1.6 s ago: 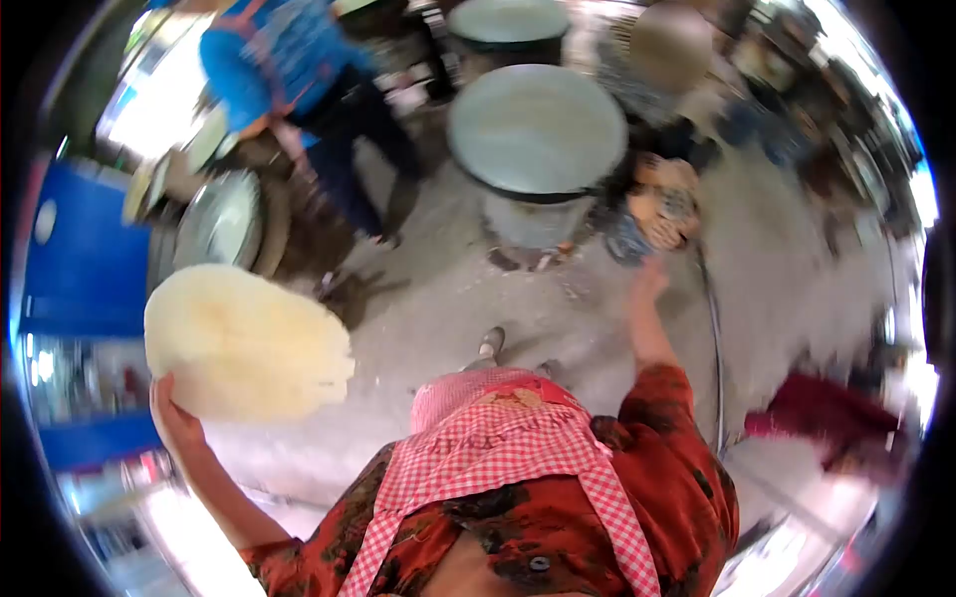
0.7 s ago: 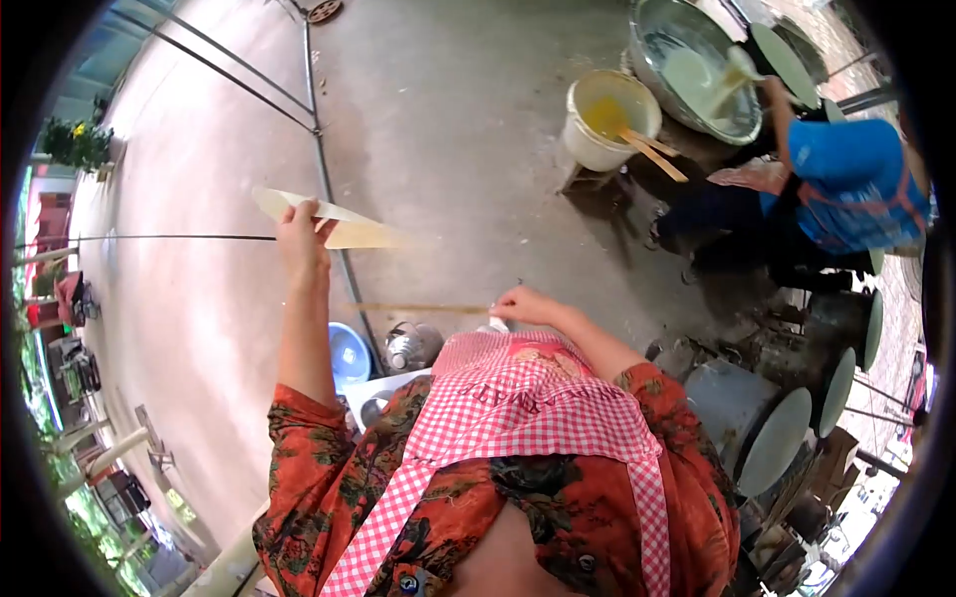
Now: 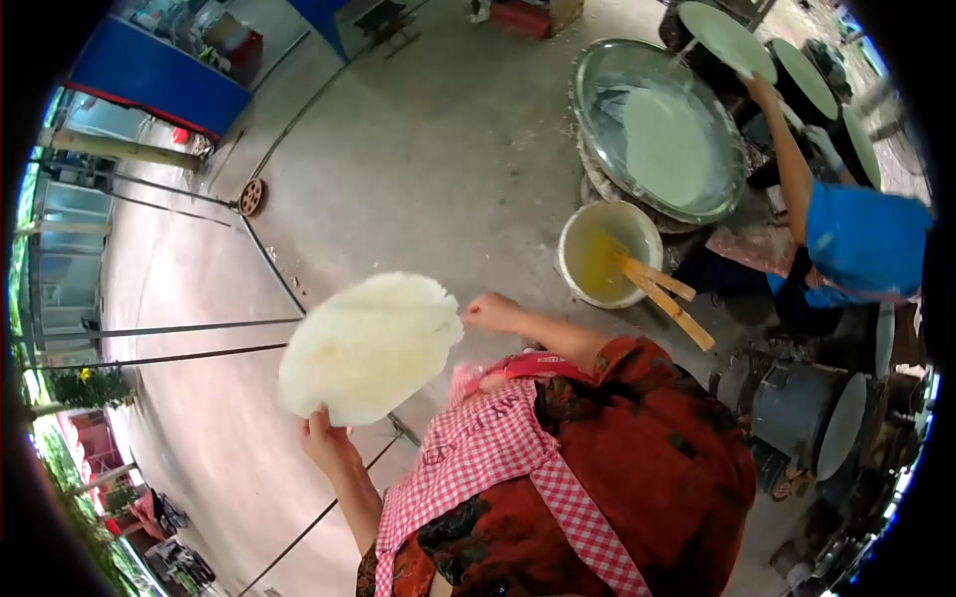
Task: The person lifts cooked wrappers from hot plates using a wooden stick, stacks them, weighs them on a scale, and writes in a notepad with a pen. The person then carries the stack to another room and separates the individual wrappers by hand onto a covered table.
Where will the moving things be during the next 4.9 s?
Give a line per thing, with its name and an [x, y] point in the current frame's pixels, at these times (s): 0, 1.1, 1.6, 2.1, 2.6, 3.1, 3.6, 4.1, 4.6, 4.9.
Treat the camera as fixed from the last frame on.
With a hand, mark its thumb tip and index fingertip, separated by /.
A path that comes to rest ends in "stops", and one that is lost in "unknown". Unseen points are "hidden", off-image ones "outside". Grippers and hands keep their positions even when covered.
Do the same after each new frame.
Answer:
single thin round wrapper: [370, 346] outside outside outside outside outside outside hidden hidden hidden
left hand: [322, 405]/[318, 397] outside outside outside outside outside outside outside outside outside
right hand: [463, 319]/[477, 321] [454, 11]/[459, 21] outside outside outside outside outside stops

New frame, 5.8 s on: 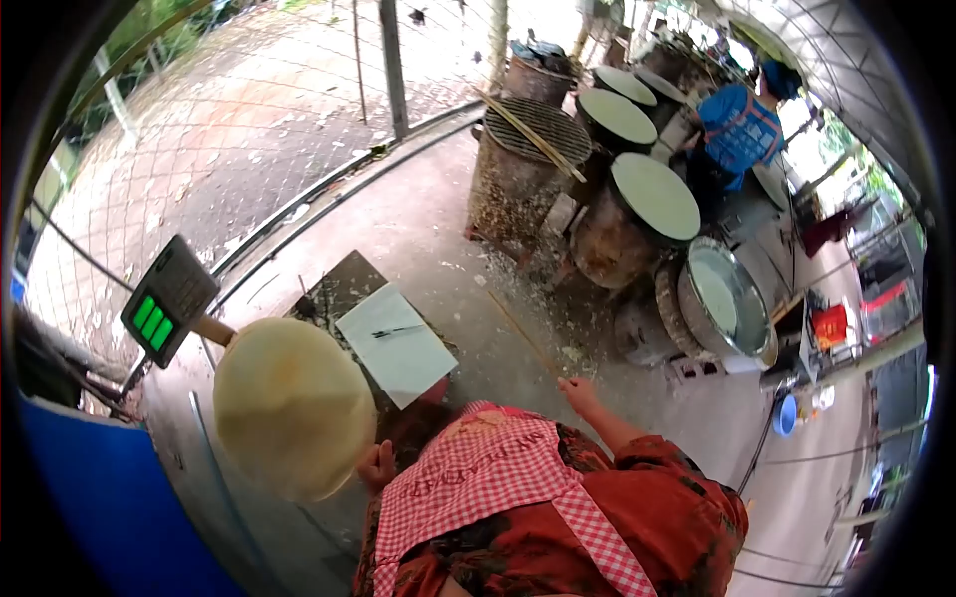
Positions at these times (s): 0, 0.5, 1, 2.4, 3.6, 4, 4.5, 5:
long flat wooden stick: [526, 337] [552, 348] [446, 292] [353, 376] stops
clear and black pen: [396, 331] [396, 331] [396, 331] [381, 296] [426, 329] stops
left hand: [387, 440]/[384, 463] [420, 468]/[419, 486] [465, 507]/[474, 522] [401, 360]/[396, 354] [404, 356]/[396, 343] stops
right hand: [560, 380]/[565, 390] [580, 382]/[583, 392] [508, 310]/[509, 310] [389, 305]/[393, 302] [405, 331]/[401, 324] stops

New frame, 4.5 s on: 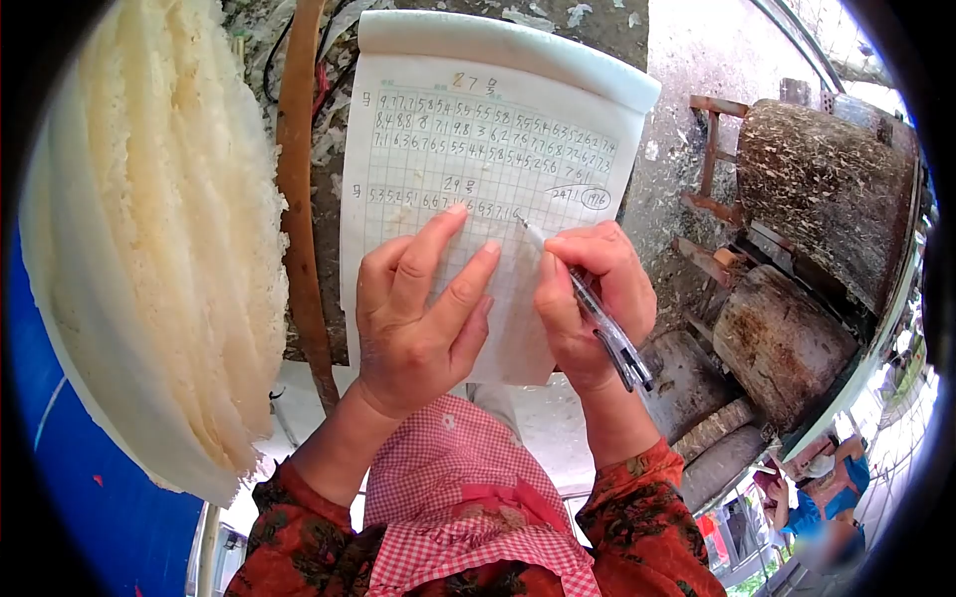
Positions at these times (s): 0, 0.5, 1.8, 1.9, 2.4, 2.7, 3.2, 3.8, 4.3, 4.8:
clear and black pen: [587, 304] [593, 310] [593, 304] [592, 304] [600, 314] [597, 328] [537, 150] [534, 145] [534, 145] hidden
thick stack of round wrappers: [155, 246] [155, 246] [155, 246] [155, 246] [155, 246] [155, 246] [155, 246] [155, 246] [137, 213] [113, 243]
right hand: [546, 258]/[563, 250] [554, 263]/[568, 256] [556, 255]/[567, 247] [555, 255]/[567, 246] [558, 271]/[575, 259] [581, 282]/[607, 274] [646, 258]/[670, 207] [543, 519]/[542, 506] [307, 380]/[269, 348] [201, 436]/[173, 345]

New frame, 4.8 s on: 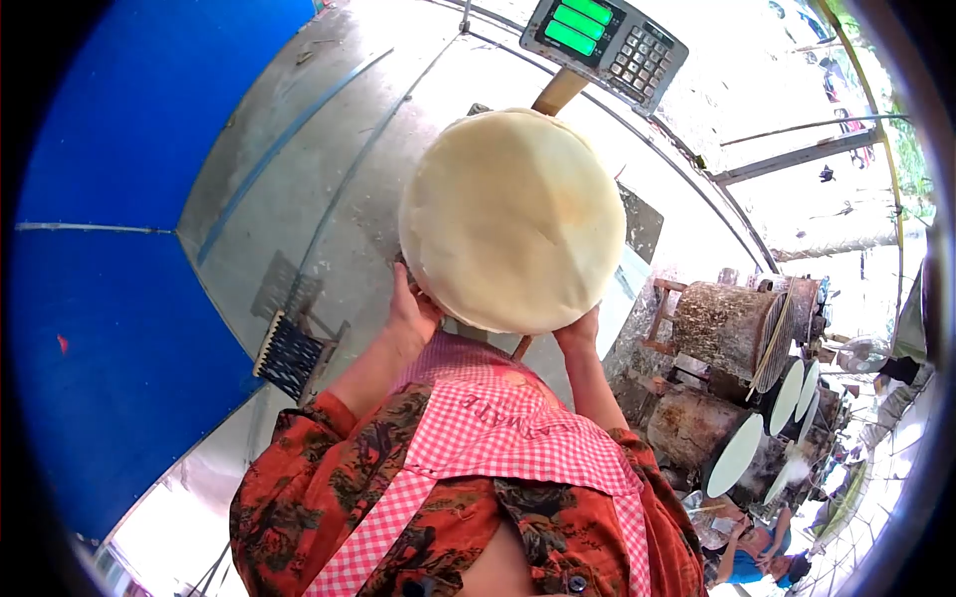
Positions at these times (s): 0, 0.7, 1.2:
left hand: [397, 265]/[434, 267] [383, 187]/[444, 193] [393, 164]/[453, 160]
right hand: [596, 288]/[577, 272] [633, 280]/[591, 262] [617, 270]/[594, 255]

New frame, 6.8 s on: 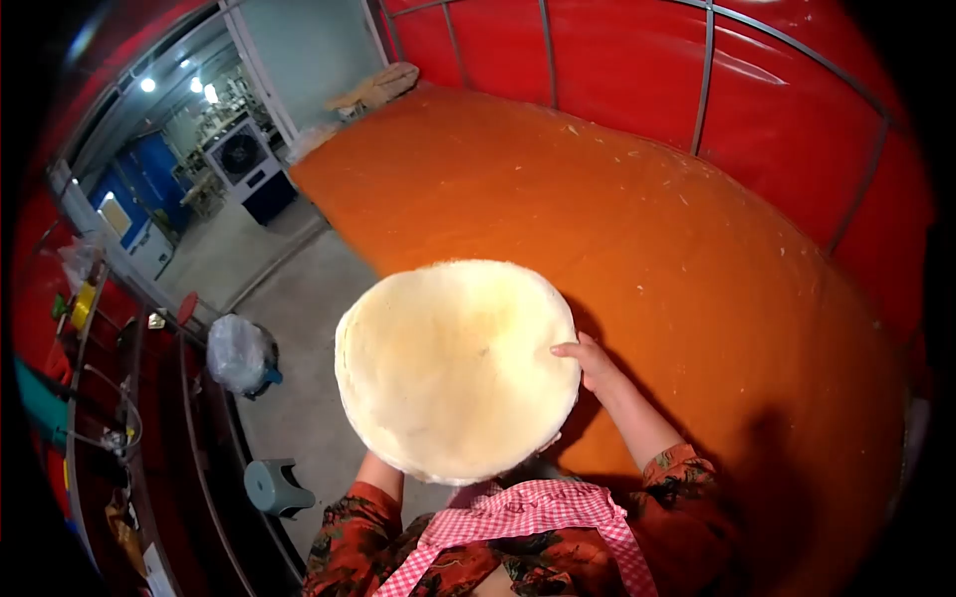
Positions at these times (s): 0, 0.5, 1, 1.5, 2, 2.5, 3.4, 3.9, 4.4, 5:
thick stack of round wrappers: [457, 370] [486, 259] [479, 257] [472, 255] [455, 247] [485, 266] [479, 262] [465, 254] [481, 266] [472, 260]
thin bunch of round wrappers: hidden hidden hidden hidden hidden [488, 258] [714, 385] stops
thin bunch of round wrappers: hidden hidden hidden hidden hidden hidden hidden hidden [633, 219] [653, 220]
right hand: [556, 350]/[547, 336] [549, 246]/[549, 244] [465, 268]/[477, 244] [419, 274]/[428, 256] [419, 269]/[427, 263] [415, 261]/[423, 266] [446, 294]/[459, 279] [422, 265]/[431, 263] [648, 157]/[656, 160] [426, 283]/[436, 268]

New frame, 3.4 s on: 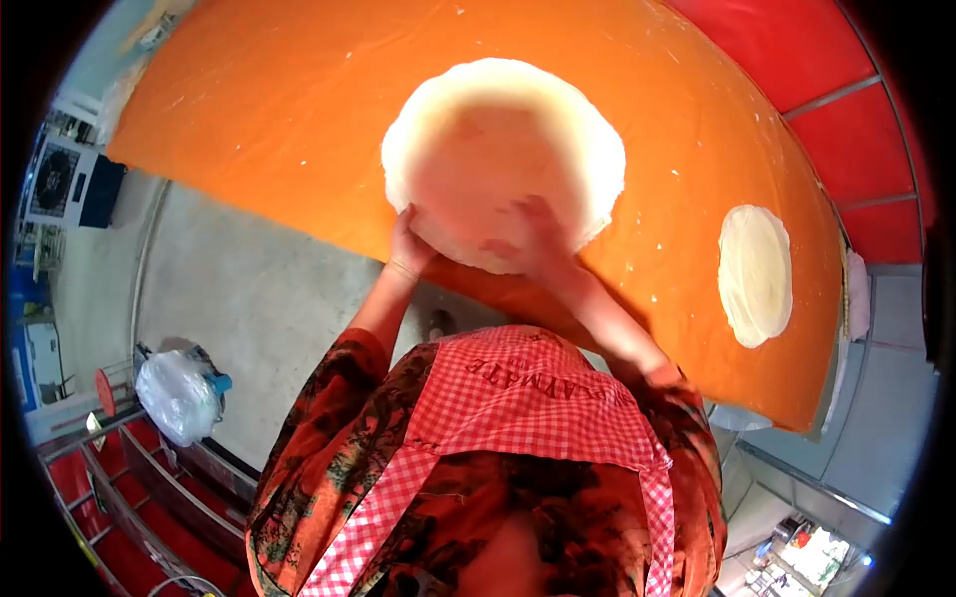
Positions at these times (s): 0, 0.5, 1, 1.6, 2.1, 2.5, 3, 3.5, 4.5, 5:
thick stack of round wrappers: [503, 166] [495, 164] [499, 167] [495, 166] [484, 161] [468, 164] [452, 155] [370, 129] [403, 144] [413, 139]
thin bunch of round wrappers: hidden hidden [657, 87] [684, 94] stops
thin bunch of round wrappers: hidden hidden hidden hidden hidden [652, 173] [675, 222] stops
thin bunch of round wrappers: hidden hidden hidden hidden hidden hidden hidden [375, 123] [428, 83] [486, 3]
left hand: [410, 204]/[431, 192] [415, 213]/[433, 201] [410, 211]/[428, 199] [411, 213]/[431, 201] [412, 201]/[420, 196] [359, 176]/[379, 167] [357, 160]/[382, 151] [311, 130]/[335, 125] [333, 148]/[348, 135] [322, 135]/[346, 135]
right hand: [503, 240]/[514, 210] [444, 205]/[450, 196] [751, 70]/[755, 73] [438, 223]/[445, 194] [446, 197]/[442, 182] [732, 231]/[722, 229] [407, 199]/[429, 161] [336, 150]/[362, 126] [460, 46]/[471, 53] [393, 78]/[399, 68]

